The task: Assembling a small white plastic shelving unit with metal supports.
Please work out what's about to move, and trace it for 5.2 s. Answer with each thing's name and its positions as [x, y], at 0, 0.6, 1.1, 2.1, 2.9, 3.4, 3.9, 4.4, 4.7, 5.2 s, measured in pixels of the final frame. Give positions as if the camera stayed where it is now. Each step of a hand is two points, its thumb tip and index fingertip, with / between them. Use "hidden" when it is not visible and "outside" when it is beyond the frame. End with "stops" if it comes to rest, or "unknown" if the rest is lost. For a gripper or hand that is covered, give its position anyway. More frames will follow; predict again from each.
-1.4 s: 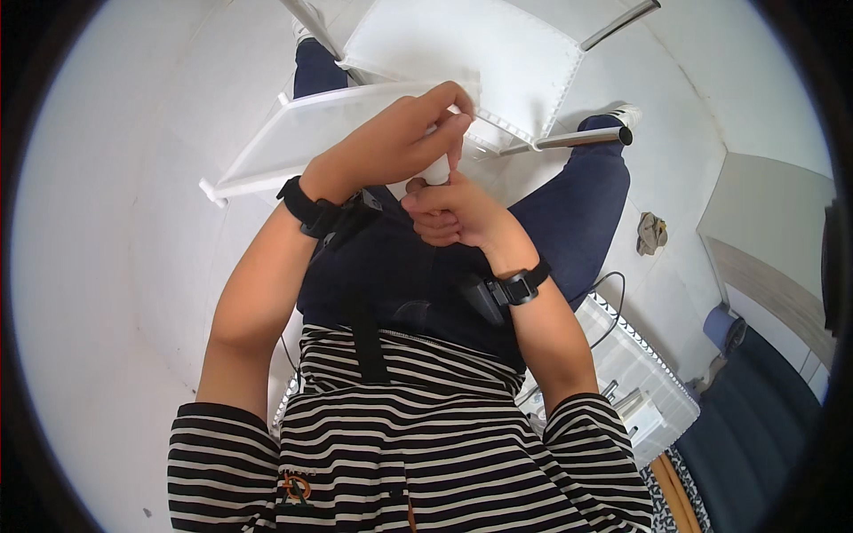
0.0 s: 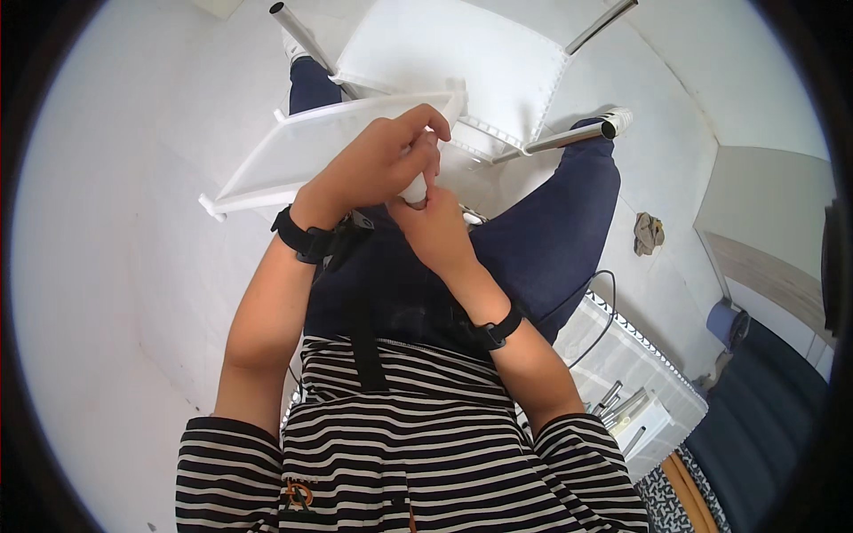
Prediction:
white plastic shelf panel: [336, 148] [329, 152] [336, 153] [334, 158] [308, 156] [328, 149] [333, 148] [322, 138] [316, 130] [143, 100]
short metal support tube: [417, 205] [396, 205] [427, 203] [426, 201] [368, 195] [412, 187] [416, 208] [391, 212] [362, 221] [54, 217]
left hand: [430, 140]/[441, 142] [430, 137]/[437, 145] [443, 142]/[448, 148] [444, 140]/[450, 149] [398, 121]/[410, 130] [433, 128]/[437, 138] [381, 199]/[381, 165] [330, 195]/[333, 172] [300, 178]/[301, 158] [74, 173]/[61, 164]
right hand: [384, 205]/[397, 206] [391, 221]/[413, 224] [402, 192]/[409, 205] [395, 192]/[408, 209] [351, 207]/[388, 212] [391, 179]/[408, 195] [383, 207]/[394, 212] [389, 214]/[384, 211] [389, 211]/[380, 201] [413, 203]/[406, 208]

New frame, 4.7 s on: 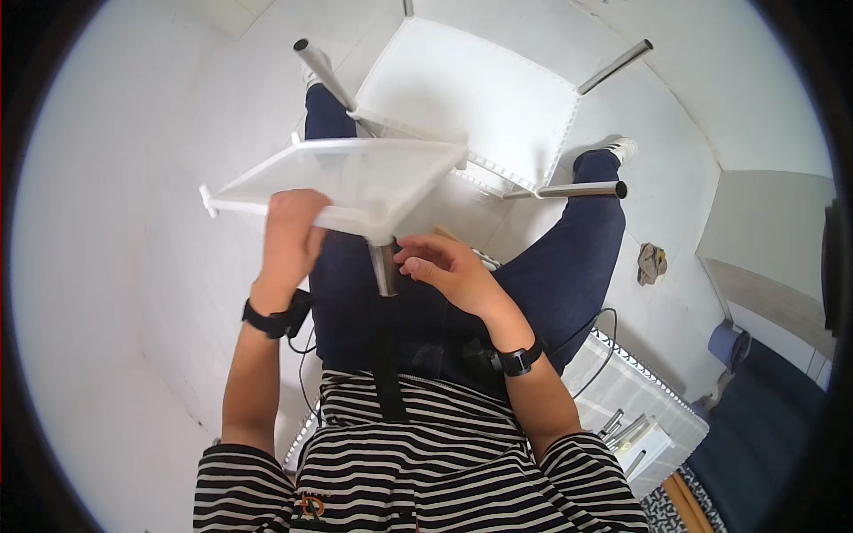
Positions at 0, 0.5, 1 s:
white plastic shelf panel: [340, 176] [160, 129] [76, 83]
short metal support tube: [384, 268] [67, 243] hidden
left hand: [323, 223]/[324, 204] [88, 200]/[73, 186] unknown
right hand: [411, 261]/[402, 248] [432, 249]/[425, 253] [431, 247]/[424, 252]

